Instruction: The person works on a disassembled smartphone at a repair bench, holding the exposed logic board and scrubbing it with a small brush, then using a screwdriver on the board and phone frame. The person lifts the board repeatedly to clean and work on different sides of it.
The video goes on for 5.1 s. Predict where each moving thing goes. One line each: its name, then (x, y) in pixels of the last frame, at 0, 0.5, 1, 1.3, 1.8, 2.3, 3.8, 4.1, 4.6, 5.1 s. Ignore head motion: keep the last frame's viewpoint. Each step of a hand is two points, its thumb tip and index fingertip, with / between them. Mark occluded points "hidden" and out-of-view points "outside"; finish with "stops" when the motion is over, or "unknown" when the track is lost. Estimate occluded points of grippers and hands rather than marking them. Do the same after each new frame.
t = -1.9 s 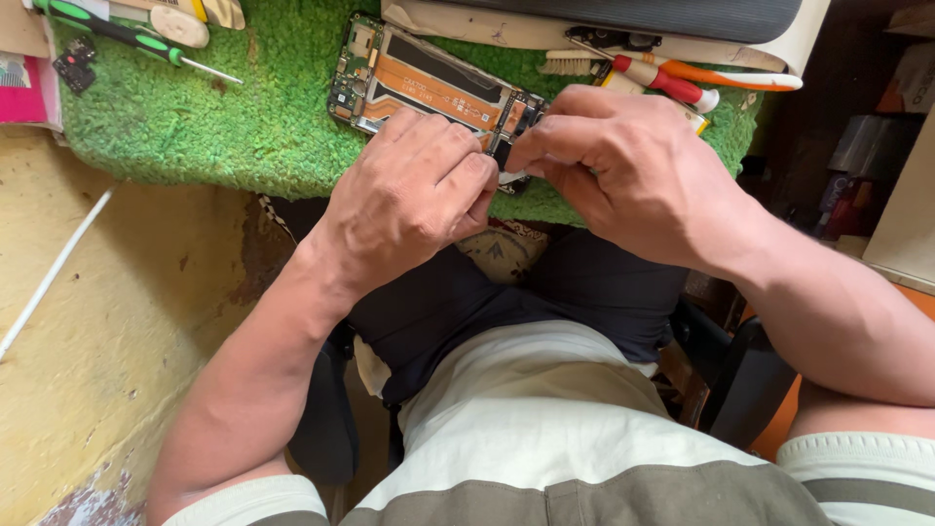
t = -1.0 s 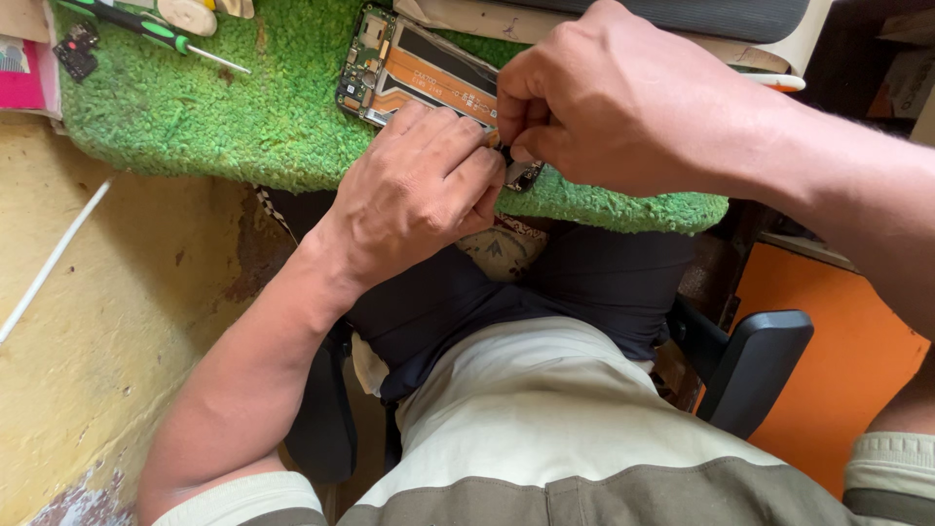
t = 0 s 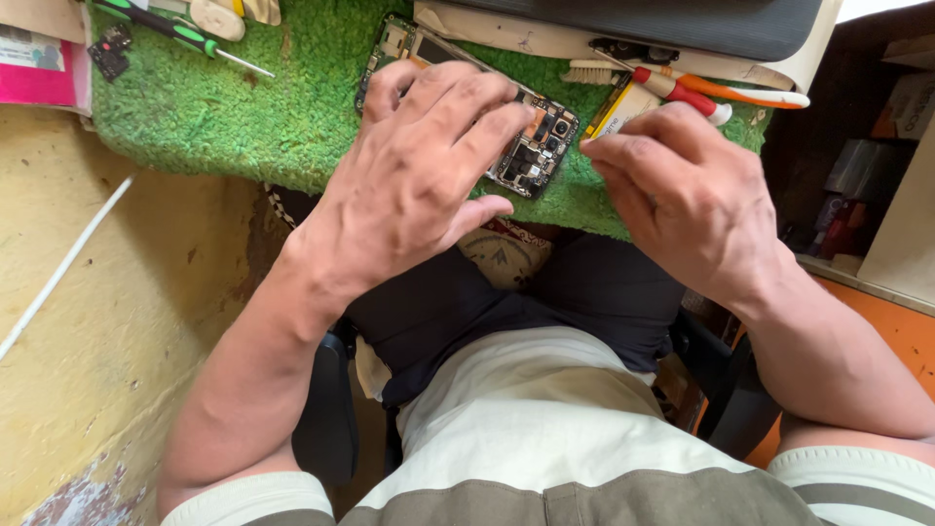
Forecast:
thin metal pry blade: (586, 145) (573, 159) hidden hidden hidden (583, 154) (588, 131) (594, 118) hidden hidden
left hand: (496, 212)/(523, 112) (512, 206)/(543, 98) (518, 210)/(546, 92) (521, 211)/(549, 99) (529, 208)/(553, 96) (524, 210)/(555, 96) (533, 216)/(568, 108) stops
right hand: (595, 161)/(589, 142) (591, 172)/(578, 154) (621, 151)/(589, 147) (630, 166)/(576, 142) (610, 160)/(575, 145) (615, 156)/(582, 151) (606, 144)/(599, 131) (619, 133)/(606, 117) (614, 141)/(606, 135) (623, 151)/(609, 144)

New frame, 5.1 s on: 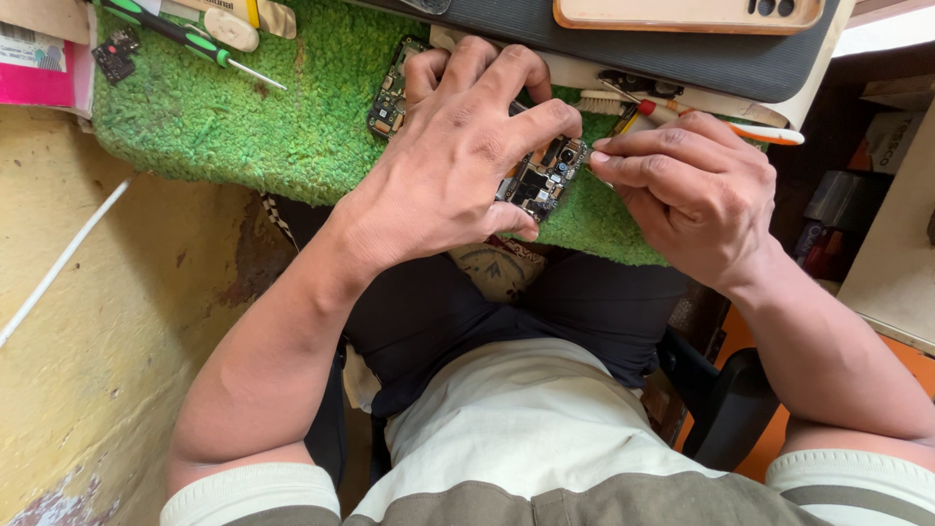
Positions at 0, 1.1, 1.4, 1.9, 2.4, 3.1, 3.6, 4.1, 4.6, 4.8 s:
thin metal pry blade: hidden hidden (620, 155) (593, 162) (577, 175) (567, 189) (566, 193) hidden hidden hidden
left hand: (531, 238)/(572, 132) (531, 248)/(567, 138) (524, 251)/(569, 136) (517, 257)/(566, 138) (515, 258)/(563, 138) (517, 254)/(562, 141) (516, 255)/(562, 138) (517, 256)/(563, 140) (518, 249)/(560, 133) (513, 248)/(555, 136)
right hand: (622, 174)/(610, 167) (645, 158)/(642, 150) (654, 154)/(656, 157) (614, 174)/(622, 165) (599, 190)/(604, 182) (575, 205)/(580, 196) (570, 208)/(577, 200) (573, 207)/(573, 191) (569, 196)/(575, 193) (566, 196)/(568, 189)

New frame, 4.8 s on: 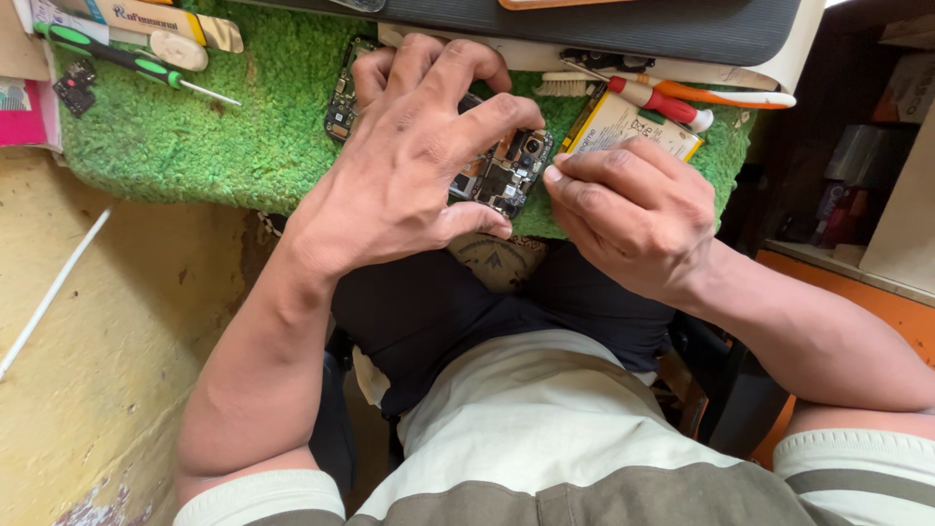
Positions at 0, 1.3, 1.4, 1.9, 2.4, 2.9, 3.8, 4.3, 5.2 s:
phone logic board: (513, 172) (448, 150) (440, 150) (442, 203) (499, 201) (527, 222) (538, 242) (537, 247) (546, 239)
thin metal pry blade: hidden (580, 138) (584, 134) (587, 117) (579, 146) (569, 201) (552, 299) (619, 249) (580, 238)
left hand: (500, 241)/(529, 123) (459, 226)/(457, 81) (449, 235)/(449, 82) (421, 282)/(471, 132) (465, 276)/(523, 122) (475, 295)/(563, 153) (520, 315)/(555, 181) (497, 318)/(570, 187) (501, 309)/(580, 180)
right hand: (550, 183)/(550, 176) (604, 155)/(607, 142) (605, 147)/(611, 136) (616, 139)/(615, 122) (592, 160)/(602, 123) (577, 169)/(584, 160) (566, 278)/(576, 281) (636, 253)/(655, 248) (612, 242)/(607, 234)

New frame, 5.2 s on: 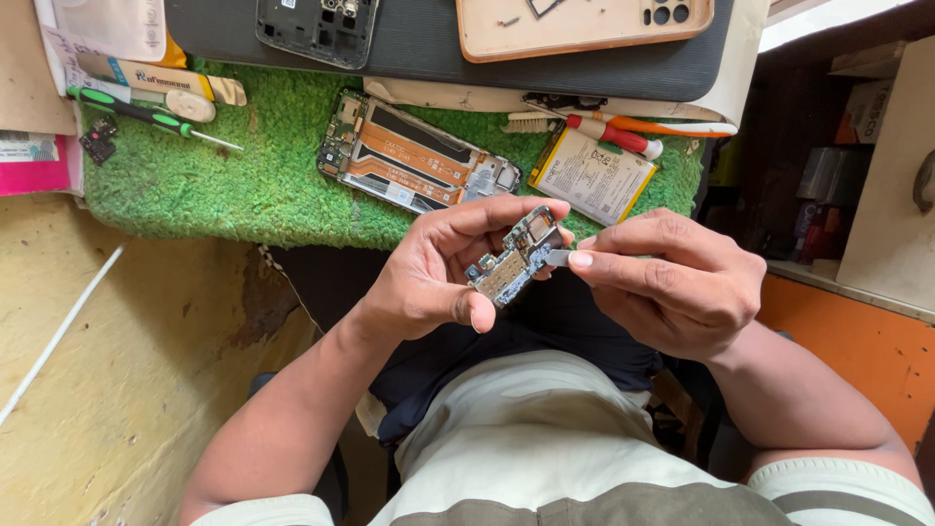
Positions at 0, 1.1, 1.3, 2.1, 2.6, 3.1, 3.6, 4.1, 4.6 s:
phone logic board: (516, 257) (517, 252) (515, 246) (518, 245) (515, 243) (514, 245) (514, 243) stops
thin metal pry blade: (557, 259) (555, 249) (554, 243) (553, 242) (547, 243) (546, 247) (545, 249) (543, 244) (536, 232)
left hand: (481, 324)/(554, 205) (488, 320)/(544, 206) (486, 316)/(543, 193) (492, 312)/(545, 193) (492, 312)/(539, 197) (484, 313)/(536, 189) (488, 311)/(537, 188) (496, 312)/(537, 198) (508, 314)/(535, 190)
right hand: (587, 261)/(579, 253) (582, 252)/(580, 243) (583, 248)/(577, 241) (585, 247)/(578, 242) (582, 248)/(572, 242) (576, 251)/(571, 245) (576, 253)/(569, 246) (577, 248)/(565, 241) (557, 240)/(560, 230)

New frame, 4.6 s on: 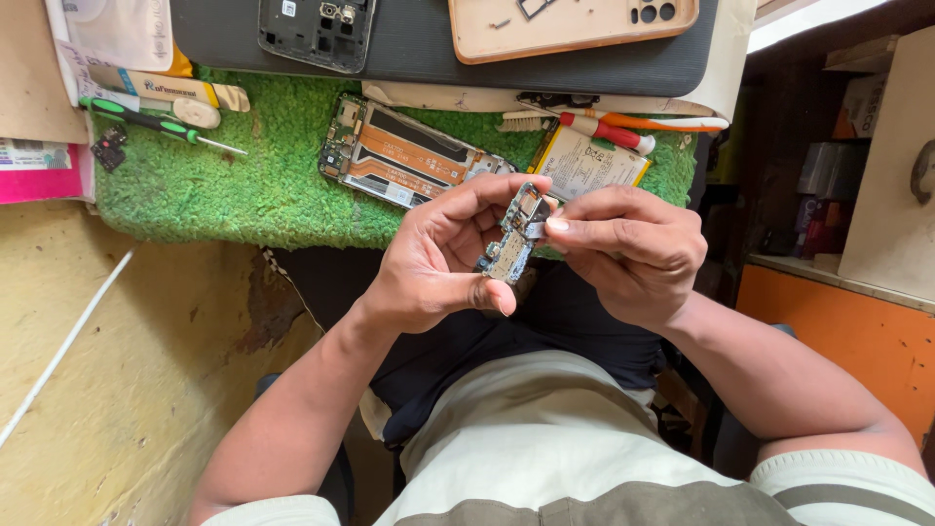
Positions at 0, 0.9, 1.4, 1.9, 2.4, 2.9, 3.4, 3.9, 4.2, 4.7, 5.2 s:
thin metal pry blade: (535, 229) (694, 145) (690, 140) (635, 186) (555, 253) (550, 248) (552, 249) (549, 264) (548, 263) (548, 261) (547, 250)
left hand: (508, 310)/(532, 188) (490, 317)/(519, 184) (490, 317)/(521, 188) (478, 296)/(522, 175) (493, 313)/(538, 187) (497, 316)/(540, 190) (498, 318)/(538, 187) (494, 318)/(543, 191) (495, 317)/(541, 190) (494, 317)/(541, 190) (503, 321)/(542, 193)
right hand: (555, 238)/(558, 227) (723, 140)/(718, 134) (717, 132)/(717, 130) (769, 143)/(762, 142) (575, 258)/(578, 252) (569, 258)/(572, 252) (569, 258)/(573, 252) (567, 272)/(572, 264) (568, 269)/(569, 263) (568, 267)/(569, 260) (566, 260)/(568, 253)

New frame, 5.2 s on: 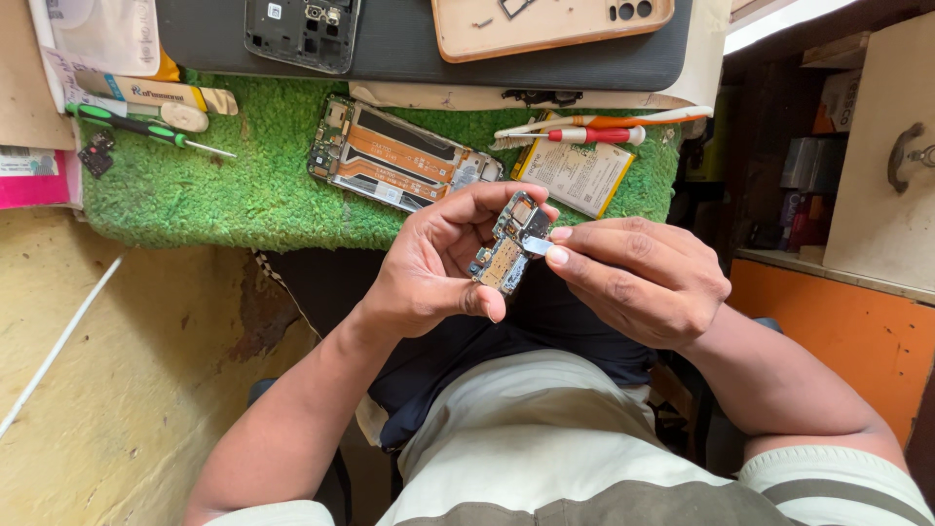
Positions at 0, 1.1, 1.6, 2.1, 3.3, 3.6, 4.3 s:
thin metal pry blade: (536, 245) (533, 238) (538, 228) (551, 217) (538, 224) (580, 198) (669, 142)
right hand: (556, 256)/(557, 248) (551, 248)/(552, 240) (557, 235)/(556, 231) (566, 228)/(570, 222) (557, 235)/(556, 231) (603, 204)/(609, 198) (694, 142)/(694, 132)

